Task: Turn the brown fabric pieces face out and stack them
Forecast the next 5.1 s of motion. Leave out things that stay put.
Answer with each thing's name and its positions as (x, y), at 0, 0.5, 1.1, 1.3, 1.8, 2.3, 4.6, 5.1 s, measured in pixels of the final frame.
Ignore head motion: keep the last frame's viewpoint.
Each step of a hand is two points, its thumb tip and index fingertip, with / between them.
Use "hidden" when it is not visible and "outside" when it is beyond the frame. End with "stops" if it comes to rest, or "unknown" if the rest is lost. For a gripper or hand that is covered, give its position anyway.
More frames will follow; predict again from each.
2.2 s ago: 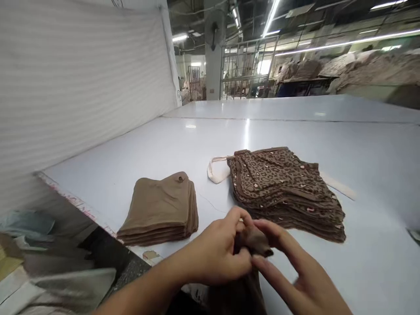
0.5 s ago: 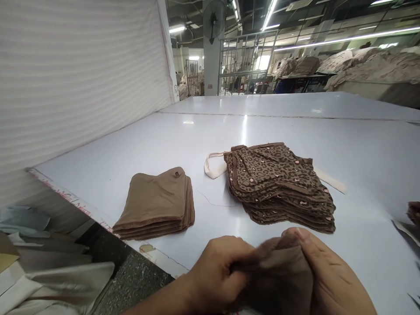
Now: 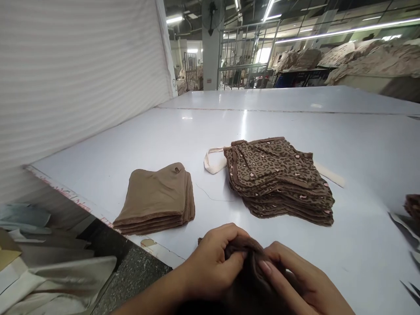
plain brown fabric piece: (253, 278) (260, 265) (251, 268) (256, 271) (260, 279) (252, 277) (250, 245) (244, 239)
left hand: (247, 255)/(258, 253) (260, 240)/(254, 256) (251, 234)/(251, 244) (255, 245)/(253, 248) (266, 262)/(255, 255) (254, 252)/(249, 255) (226, 257)/(217, 257) (227, 234)/(228, 235)

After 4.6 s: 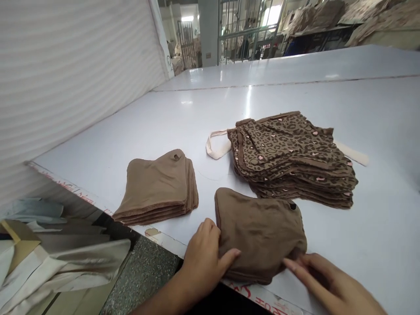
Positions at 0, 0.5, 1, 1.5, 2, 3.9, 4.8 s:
plain brown fabric piece: (259, 234) (253, 227) (237, 218) (251, 228) (255, 238) (367, 195) (275, 267)
left hand: (233, 246)/(224, 246) (234, 224)/(234, 223) (248, 252)/(246, 235) (243, 221)/(241, 227) (252, 228)/(247, 239) (231, 199)/(258, 176) (246, 222)/(241, 219)

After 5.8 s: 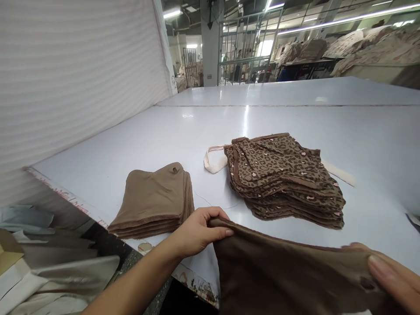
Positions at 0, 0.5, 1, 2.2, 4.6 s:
plain brown fabric piece: (282, 276) (259, 262) (259, 256) (173, 168) (150, 197)
leopard-print fabric piece: (276, 160) (276, 160) (276, 160) (276, 160) (266, 261)
left hand: (243, 235)/(232, 232) (233, 229)/(240, 233) (224, 206)/(217, 194) (131, 168)/(138, 160) (237, 237)/(239, 233)

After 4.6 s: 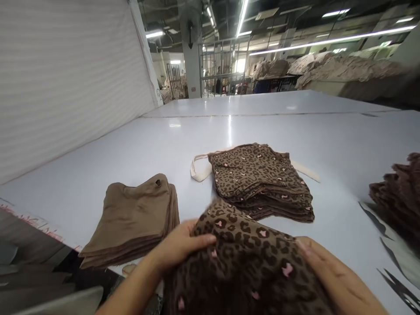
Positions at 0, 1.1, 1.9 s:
leopard-print fabric piece: (246, 262) (219, 251) (214, 252)
left hand: (219, 242)/(223, 239) (253, 258)/(258, 266) (254, 273)/(258, 280)

